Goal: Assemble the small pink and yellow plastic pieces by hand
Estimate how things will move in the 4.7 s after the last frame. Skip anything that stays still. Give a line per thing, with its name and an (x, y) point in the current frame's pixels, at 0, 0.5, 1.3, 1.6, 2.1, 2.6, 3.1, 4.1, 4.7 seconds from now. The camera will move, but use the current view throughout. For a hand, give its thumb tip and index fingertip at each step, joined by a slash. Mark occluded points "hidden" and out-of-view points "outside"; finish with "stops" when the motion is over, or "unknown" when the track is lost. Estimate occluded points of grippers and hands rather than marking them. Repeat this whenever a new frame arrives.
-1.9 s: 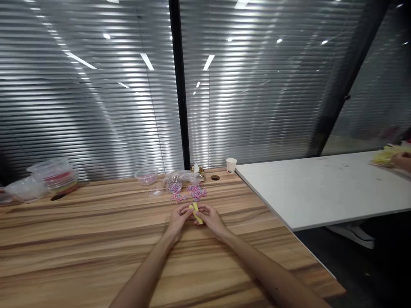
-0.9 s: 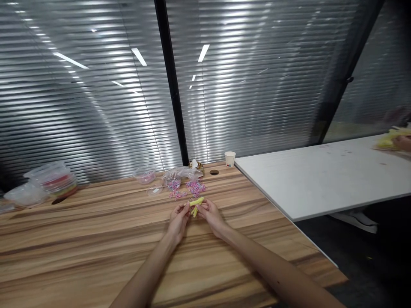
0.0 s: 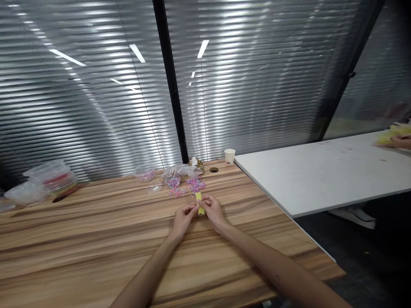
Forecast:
small yellow craft pieces: (200, 204) (196, 209) (195, 211) (194, 211) (193, 208) (194, 209) (195, 204) (202, 197) (197, 199)
left hand: (200, 208)/(200, 212) (191, 203)/(193, 199) (194, 206)/(192, 210) (192, 205)/(191, 209) (192, 206)/(190, 206) (191, 205)/(190, 206) (191, 203)/(192, 202) (191, 203)/(193, 201) (193, 204)/(188, 194)
right hand: (198, 200)/(201, 201) (193, 205)/(193, 206) (193, 212)/(193, 218) (194, 215)/(193, 218) (194, 210)/(200, 218) (195, 211)/(192, 217) (199, 206)/(196, 210) (205, 200)/(200, 198) (198, 204)/(192, 201)

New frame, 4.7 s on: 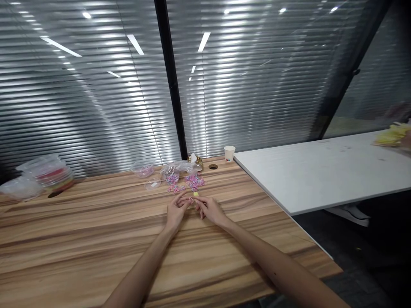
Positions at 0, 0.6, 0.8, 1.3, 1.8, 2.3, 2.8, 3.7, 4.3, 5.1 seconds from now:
left hand: (192, 201)/(188, 191) (194, 201)/(192, 195) (193, 201)/(192, 196) (194, 202)/(194, 202) (196, 202)/(196, 203) (193, 201)/(194, 202) (195, 203)/(193, 204) (193, 201)/(191, 203) (191, 201)/(192, 199) (196, 204)/(196, 205)

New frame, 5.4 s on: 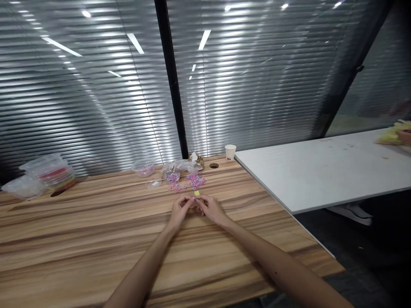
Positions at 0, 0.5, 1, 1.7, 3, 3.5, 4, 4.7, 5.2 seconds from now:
left hand: (195, 200)/(195, 202) (194, 198)/(194, 201) (194, 200)/(195, 201) (190, 197)/(191, 192) (193, 202)/(193, 197) (194, 202)/(195, 200) (194, 199)/(196, 200) (198, 204)/(200, 206) (191, 197)/(194, 198)
right hand: (196, 199)/(193, 201) (197, 200)/(193, 201) (197, 201)/(193, 203) (197, 200)/(192, 199) (196, 201)/(192, 205) (197, 199)/(194, 203) (199, 196)/(199, 200) (201, 192)/(201, 196) (200, 193)/(198, 193)

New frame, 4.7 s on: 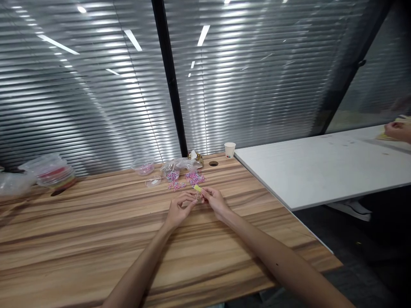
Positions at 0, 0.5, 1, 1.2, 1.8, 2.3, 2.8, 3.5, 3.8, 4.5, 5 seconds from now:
small yellow craft pieces: (198, 190) (196, 190) (192, 200) (192, 201) (192, 202) (192, 203) (191, 197) (192, 195) (192, 195) (195, 198) (196, 199)
left hand: (197, 202)/(199, 204) (190, 195)/(193, 196) unknown
right hand: (200, 190)/(200, 194) (199, 191)/(197, 191) (199, 199)/(193, 199) (200, 200)/(193, 200) (198, 203)/(194, 201) (196, 205)/(193, 202) (198, 199)/(192, 198) (195, 198)/(192, 199) stops

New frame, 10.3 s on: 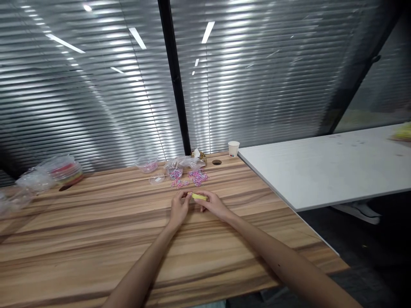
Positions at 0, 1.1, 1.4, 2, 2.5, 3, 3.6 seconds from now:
left hand: (190, 194)/(192, 193) (192, 195)/(192, 191) (196, 198)/(199, 192) (196, 198)/(199, 193) (197, 199)/(199, 194) (197, 199)/(200, 198) (200, 197)/(202, 198)
right hand: (195, 199)/(194, 196) (202, 191)/(202, 193) (200, 192)/(200, 195) (200, 195)/(201, 190) (201, 194)/(200, 190) stops

